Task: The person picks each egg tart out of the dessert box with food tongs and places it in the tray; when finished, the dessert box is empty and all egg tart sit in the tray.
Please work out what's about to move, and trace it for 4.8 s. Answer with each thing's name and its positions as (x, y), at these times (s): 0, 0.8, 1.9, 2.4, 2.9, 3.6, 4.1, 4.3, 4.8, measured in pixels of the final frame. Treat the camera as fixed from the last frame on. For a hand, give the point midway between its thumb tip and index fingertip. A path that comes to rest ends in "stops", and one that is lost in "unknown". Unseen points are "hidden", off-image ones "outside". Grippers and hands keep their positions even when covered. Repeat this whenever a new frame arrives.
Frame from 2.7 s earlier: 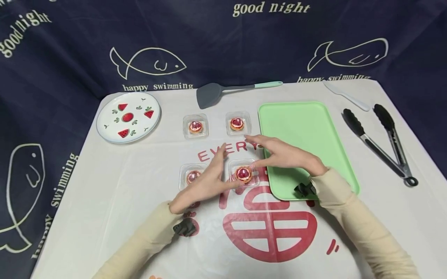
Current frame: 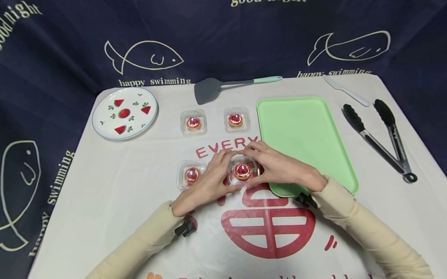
clear plastic dessert box lid: (242, 167) (242, 163) (244, 184) (245, 204) stops
left hand: (245, 170) (241, 160) (243, 186) (242, 203) (242, 206) (212, 159) (188, 161) (188, 174) (193, 178)
right hand: (246, 172) (248, 161) (252, 186) (249, 203) (250, 207) (233, 171) (208, 165) (202, 167) (199, 175)

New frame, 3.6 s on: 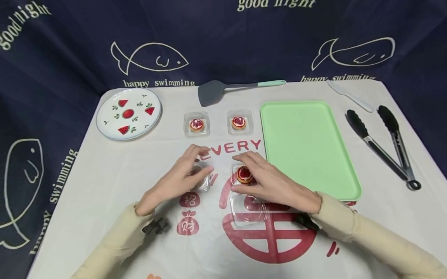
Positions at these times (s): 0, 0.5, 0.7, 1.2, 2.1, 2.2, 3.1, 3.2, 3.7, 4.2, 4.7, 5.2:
clear plastic dessert box lid: (198, 176) (198, 176) (194, 176) (194, 176) (194, 175) (195, 175) (192, 173) (191, 173) (191, 162) (193, 162) (194, 165) (196, 187)
left hand: (215, 161) (191, 163) (191, 176) (195, 179) (197, 176) (197, 175) (193, 175) (194, 175) (193, 163) (196, 161) (191, 162) (196, 185)
right hand: (236, 174) (212, 167) (205, 169) (202, 177) (203, 177) (202, 176) (199, 175) (198, 174) (201, 153) (205, 160) (202, 165) (205, 188)

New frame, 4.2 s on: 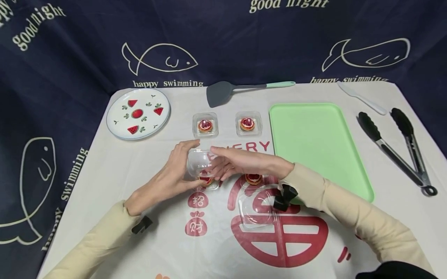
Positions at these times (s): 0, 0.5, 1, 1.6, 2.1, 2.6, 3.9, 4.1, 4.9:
clear plastic dessert box lid: (202, 163) (202, 166) (205, 188) (207, 209) stops
left hand: (205, 162) (200, 162) (205, 186) (209, 211) (210, 215) (217, 191) (248, 128) (249, 126) (249, 121)
right hand: (214, 161) (211, 166) (214, 189) (214, 208) (216, 212) (225, 174) (256, 121) stops

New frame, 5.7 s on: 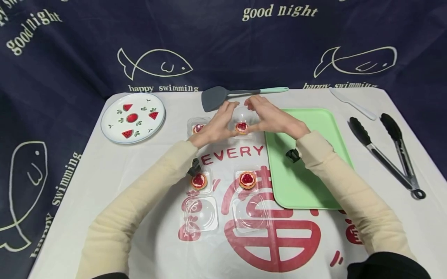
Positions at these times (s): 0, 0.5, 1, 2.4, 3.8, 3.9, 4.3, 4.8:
clear plastic dessert box lid: (242, 117) (245, 116) (241, 124) (244, 148) stops
left hand: (245, 118) (245, 116) (241, 118) (243, 147) (205, 119) (196, 115) (193, 124) (198, 127)
right hand: (248, 119) (256, 110) (253, 121) (256, 150) (236, 128) (230, 124) (213, 119) (205, 125)

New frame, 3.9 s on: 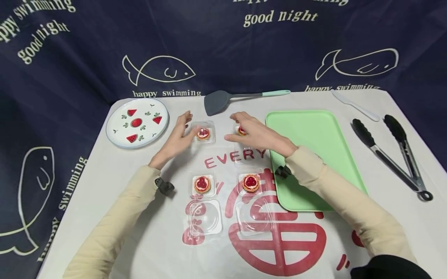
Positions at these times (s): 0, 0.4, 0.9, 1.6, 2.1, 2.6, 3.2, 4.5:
left hand: (199, 119) (196, 128) (201, 131) (202, 131) (202, 131) (202, 131) (203, 132) (206, 125)
right hand: (232, 128) (216, 123) (208, 128) (209, 131) (209, 131) (209, 131) (208, 129) (215, 115)

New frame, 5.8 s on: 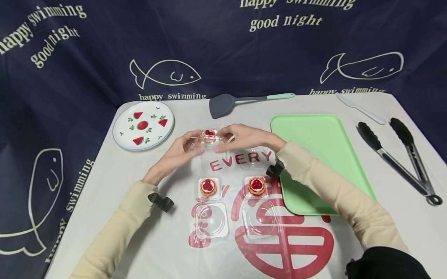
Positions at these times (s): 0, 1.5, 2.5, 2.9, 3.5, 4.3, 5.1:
clear plastic dessert box lid: (210, 140) (210, 156) stops
black and steel food tongs: (404, 163) (404, 163) (404, 163) (403, 160) (402, 156) (315, 163) (308, 170)
left hand: (208, 140) (205, 156) (254, 181) stops
right hand: (220, 143) (219, 150) (353, 123) unknown

